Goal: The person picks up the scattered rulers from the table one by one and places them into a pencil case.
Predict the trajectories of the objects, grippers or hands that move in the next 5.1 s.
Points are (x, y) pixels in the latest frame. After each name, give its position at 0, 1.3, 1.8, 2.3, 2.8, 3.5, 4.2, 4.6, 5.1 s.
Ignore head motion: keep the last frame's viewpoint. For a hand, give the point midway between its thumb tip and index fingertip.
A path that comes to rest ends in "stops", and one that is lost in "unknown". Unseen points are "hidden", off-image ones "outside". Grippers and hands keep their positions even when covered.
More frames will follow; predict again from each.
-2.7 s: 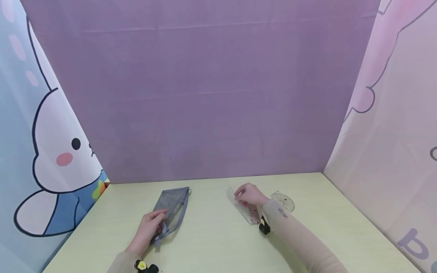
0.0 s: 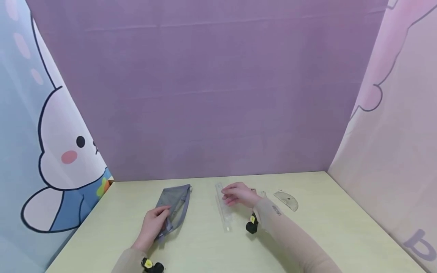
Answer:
long clear ruler: (224, 207) (197, 211) (189, 213) (183, 214) hidden hidden hidden hidden hidden
right hand: (221, 193) (196, 198) (189, 199) (185, 201) (182, 205) (182, 204) (233, 187) (251, 190) (251, 194)

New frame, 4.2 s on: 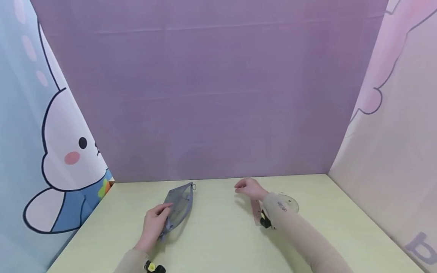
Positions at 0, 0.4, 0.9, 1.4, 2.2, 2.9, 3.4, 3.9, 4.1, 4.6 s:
right hand: (234, 189) (252, 192) (252, 196) (253, 201) (249, 197) (249, 193) (252, 192) (253, 191) stops

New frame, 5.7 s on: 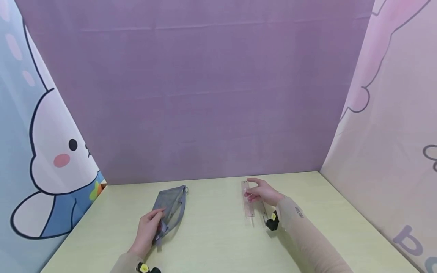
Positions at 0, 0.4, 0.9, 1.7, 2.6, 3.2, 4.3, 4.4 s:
pink ruler: (247, 199) (246, 199) (244, 201) (242, 201) (233, 202) (228, 202) (220, 204) (220, 205)
right hand: (246, 185) (245, 186) (243, 188) (241, 188) (233, 188) (227, 189) (220, 191) (219, 191)

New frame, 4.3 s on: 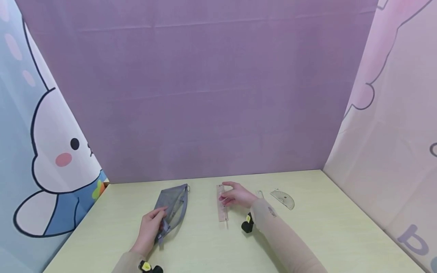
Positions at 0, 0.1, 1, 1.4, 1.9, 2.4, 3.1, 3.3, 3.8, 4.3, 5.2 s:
pink ruler: (222, 203) (221, 203) (208, 204) (202, 205) (196, 206) (190, 207) (184, 207) (183, 207) (179, 208) hidden hidden
right hand: (221, 189) (220, 189) (208, 191) (202, 191) (196, 192) (191, 194) (185, 196) (185, 195) (181, 198) (179, 201) (175, 202)

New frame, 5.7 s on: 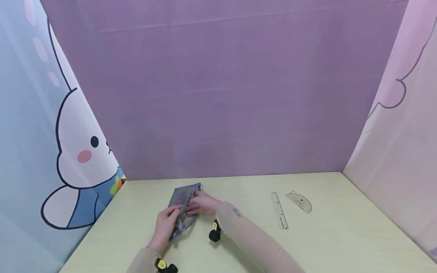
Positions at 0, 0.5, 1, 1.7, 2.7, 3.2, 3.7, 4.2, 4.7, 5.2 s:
right hand: (188, 200) (205, 196) (236, 194) (267, 192) (272, 205) (271, 205) (269, 203) (267, 202) (268, 200) (270, 196)

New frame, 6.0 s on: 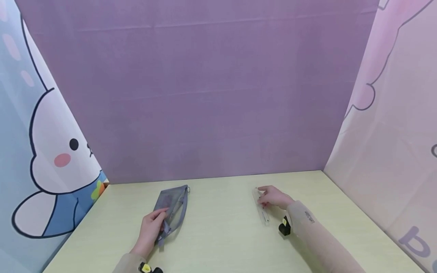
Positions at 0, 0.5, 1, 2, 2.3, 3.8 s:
clear ruler with dark markings: (262, 206) (258, 204) (255, 204) (239, 205) (234, 205) (208, 206)
right hand: (257, 196) (255, 194) (253, 193) (237, 195) (233, 195) (206, 197)

